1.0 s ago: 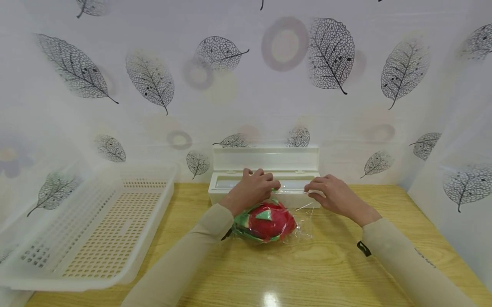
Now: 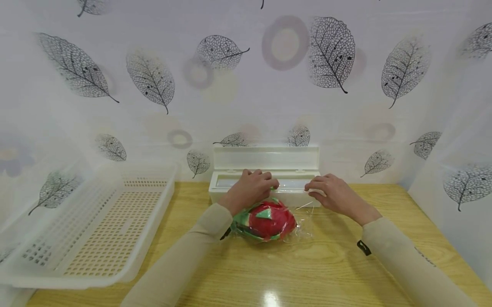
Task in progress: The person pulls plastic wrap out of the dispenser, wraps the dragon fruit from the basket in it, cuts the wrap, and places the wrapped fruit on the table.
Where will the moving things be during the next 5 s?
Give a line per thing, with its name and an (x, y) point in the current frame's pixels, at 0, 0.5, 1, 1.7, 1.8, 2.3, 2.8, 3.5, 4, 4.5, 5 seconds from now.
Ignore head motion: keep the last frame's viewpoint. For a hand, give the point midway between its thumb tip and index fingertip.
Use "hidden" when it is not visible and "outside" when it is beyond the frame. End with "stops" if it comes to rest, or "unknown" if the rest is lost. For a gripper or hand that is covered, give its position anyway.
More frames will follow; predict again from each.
small green slide cutter: (272, 188) (271, 188) (270, 187) (268, 187) (267, 187) (267, 187) (266, 187) (266, 187) stops

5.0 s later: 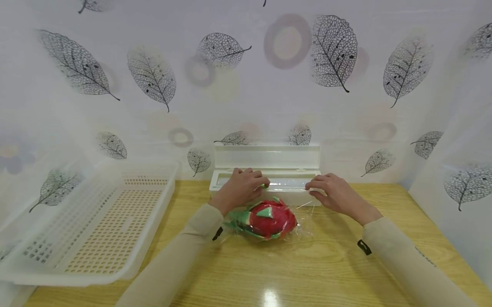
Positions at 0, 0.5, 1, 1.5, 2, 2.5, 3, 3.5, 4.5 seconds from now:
small green slide cutter: (263, 186) (262, 185) (261, 186) (260, 185) (258, 185) (257, 185) (255, 186) stops

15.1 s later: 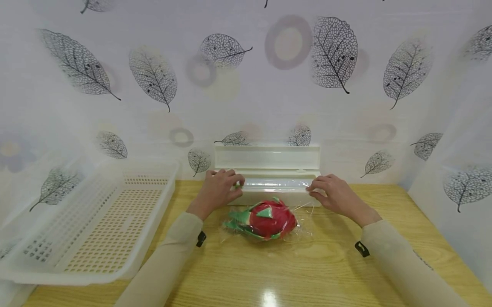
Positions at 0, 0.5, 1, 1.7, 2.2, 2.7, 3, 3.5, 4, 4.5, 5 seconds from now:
small green slide cutter: (237, 184) (236, 184) (235, 184) (233, 184) (232, 184) (231, 185) (230, 184) (227, 185) stops
left hand: (242, 188) (240, 188) (239, 189) (237, 188) (236, 188) (235, 189) (234, 189) (231, 188) stops

